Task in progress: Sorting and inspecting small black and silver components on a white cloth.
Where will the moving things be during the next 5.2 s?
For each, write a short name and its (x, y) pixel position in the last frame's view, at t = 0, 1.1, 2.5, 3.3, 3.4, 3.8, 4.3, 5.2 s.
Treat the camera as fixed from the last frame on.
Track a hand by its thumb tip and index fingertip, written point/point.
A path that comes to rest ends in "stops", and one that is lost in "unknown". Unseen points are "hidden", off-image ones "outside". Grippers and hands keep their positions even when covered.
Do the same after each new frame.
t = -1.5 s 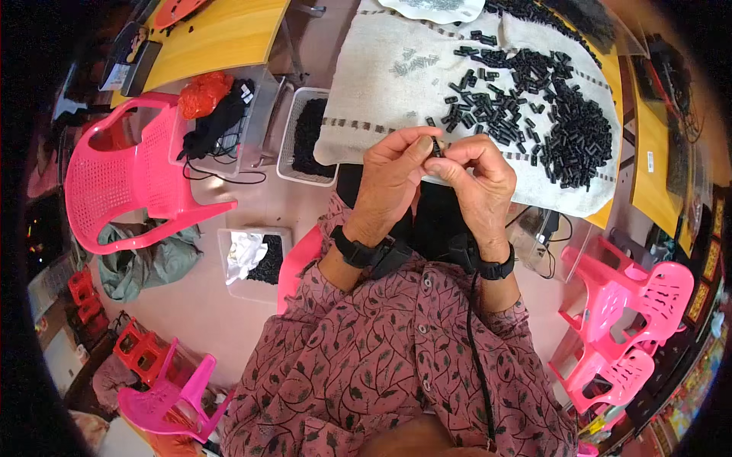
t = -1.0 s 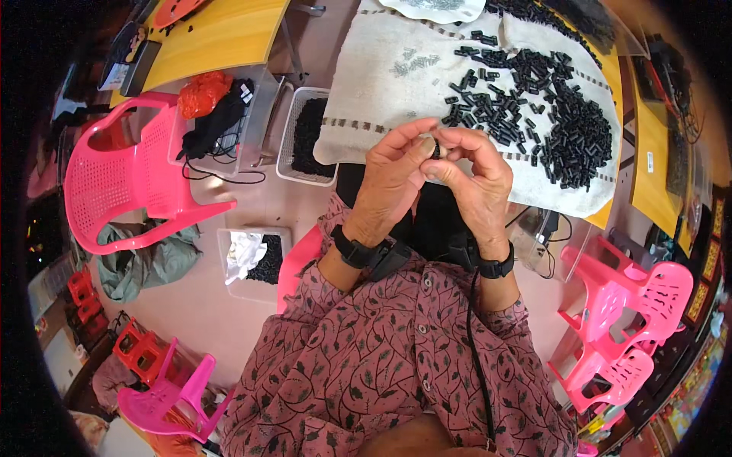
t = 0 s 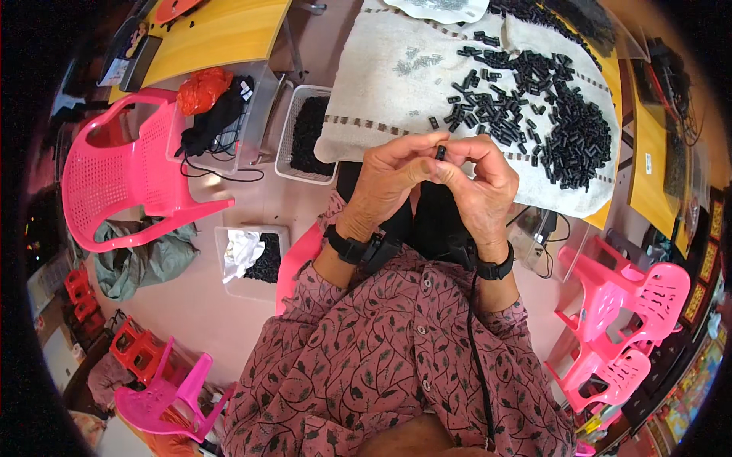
small black plastic clip half: (433, 122) (433, 122) (433, 122) (433, 122) (433, 122) (437, 127) (432, 131) (442, 149)
left hand: (431, 166)/(441, 136) (315, 120)/(314, 111) (436, 161)/(439, 153) (430, 133)/(426, 118) (430, 131)/(428, 112) (432, 140)/(433, 119) (428, 144)/(433, 122) (434, 152)/(444, 141)
right hand: (433, 162)/(450, 153) (471, 164)/(473, 157) (452, 170)/(452, 161) (452, 163)/(456, 159) (453, 162)/(455, 159) (452, 159)/(454, 156) stops

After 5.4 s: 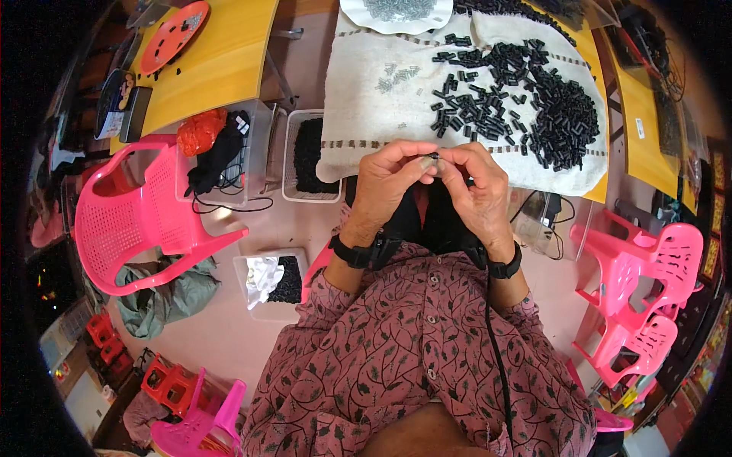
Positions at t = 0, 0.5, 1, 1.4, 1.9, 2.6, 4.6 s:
small black plastic clip half: (432, 155) (435, 157) (432, 156) (426, 152) (416, 150) (415, 148) (423, 147)
small black plastic clip half: hidden hidden hidden hidden hidden (451, 111) (432, 152)
left hand: (425, 160)/(434, 148) (424, 159)/(432, 147) (420, 154)/(429, 144) (415, 149)/(424, 138) (406, 149)/(416, 134) (405, 147)/(416, 133) (409, 144)/(420, 131)
right hand: (446, 161)/(444, 155) (446, 163)/(443, 156) (442, 161)/(443, 158) (450, 147)/(449, 146) (448, 103)/(458, 101) (457, 114)/(454, 108) (436, 162)/(436, 151)

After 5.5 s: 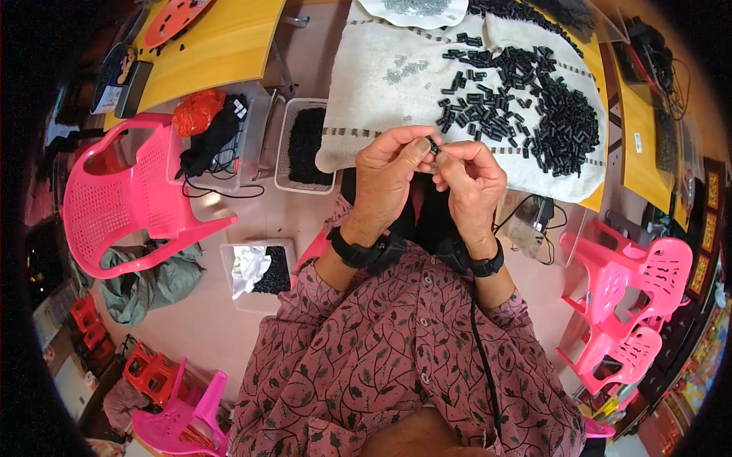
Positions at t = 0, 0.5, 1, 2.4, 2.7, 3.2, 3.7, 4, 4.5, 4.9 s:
right hand: (444, 154)/(445, 153) (433, 156)/(431, 147) (438, 152)/(437, 149) (437, 162)/(449, 148) (441, 161)/(454, 150) (434, 159)/(439, 141) (440, 160)/(441, 153) (453, 163)/(454, 160) (503, 153)/(504, 147) (512, 143)/(516, 133)

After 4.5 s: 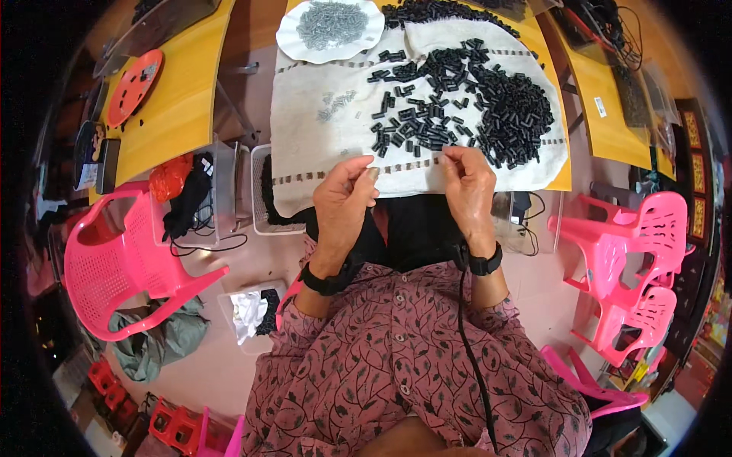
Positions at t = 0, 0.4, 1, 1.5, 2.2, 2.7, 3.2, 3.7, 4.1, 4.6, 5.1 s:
small black plastic clip half: hidden hidden (454, 135) (440, 139) (394, 150) (356, 161) (349, 157) (348, 158) (342, 155) (349, 159) (354, 157)
left hand: (371, 173)/(373, 159) (376, 175)/(377, 163) (379, 176)/(380, 164) (384, 176)/(386, 165) (382, 169)/(389, 157) (344, 163)/(356, 151) (336, 161)/(348, 146) (336, 162)/(348, 147) (329, 159)/(343, 148) (335, 163)/(347, 150) (341, 164)/(350, 150)
right hand: (450, 160)/(450, 154) (458, 147)/(461, 136) (452, 140)/(460, 132) (442, 146)/(445, 142) (394, 176)/(393, 170) (382, 136)/(382, 132) (365, 118)/(377, 115) (365, 113)/(374, 113) (366, 149)/(370, 149) (365, 163)/(368, 163) (366, 164)/(369, 166)

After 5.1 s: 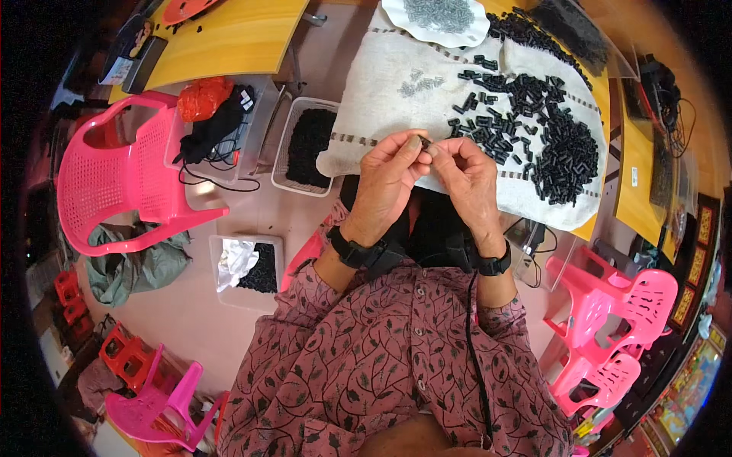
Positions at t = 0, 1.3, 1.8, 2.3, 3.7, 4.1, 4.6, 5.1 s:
small black plastic clip half: (424, 142) (422, 143) (428, 143) (430, 146) (436, 155) stops
left hand: (411, 143)/(423, 133) (409, 142)/(420, 137) (411, 144)/(424, 136) (414, 146)/(428, 138) (422, 152)/(434, 146) stops
right hand: (433, 152)/(433, 154) (434, 155)/(434, 145) (439, 154)/(442, 145) (441, 156)/(446, 150) (522, 119)/(524, 120) (514, 112)/(515, 116) (510, 114)/(511, 117) (494, 129)/(493, 129)

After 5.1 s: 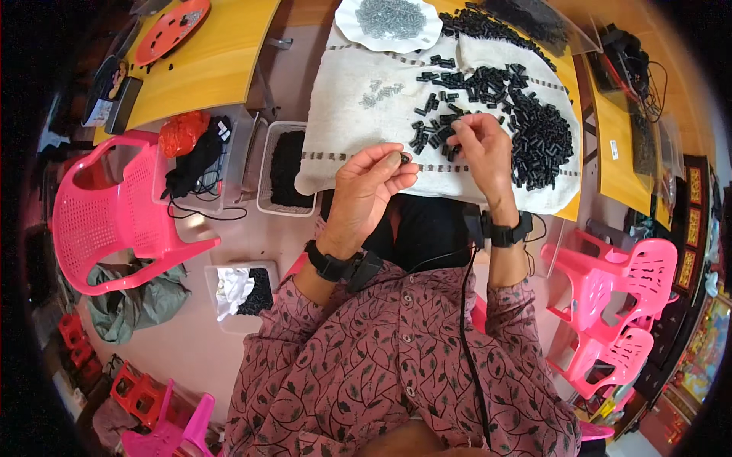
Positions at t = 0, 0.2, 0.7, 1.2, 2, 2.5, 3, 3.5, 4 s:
small black plastic clip half: (453, 125) (440, 139) (419, 156) (417, 159) (409, 165) (405, 166) (402, 165) stops
right hand: (460, 124)/(460, 125) (445, 144)/(444, 134) (422, 169)/(426, 154) (422, 168)/(420, 158) (416, 172)/(415, 162) (413, 173)/(411, 163) (407, 170)/(406, 162) (405, 169)/(405, 166) (399, 175)/(400, 169)

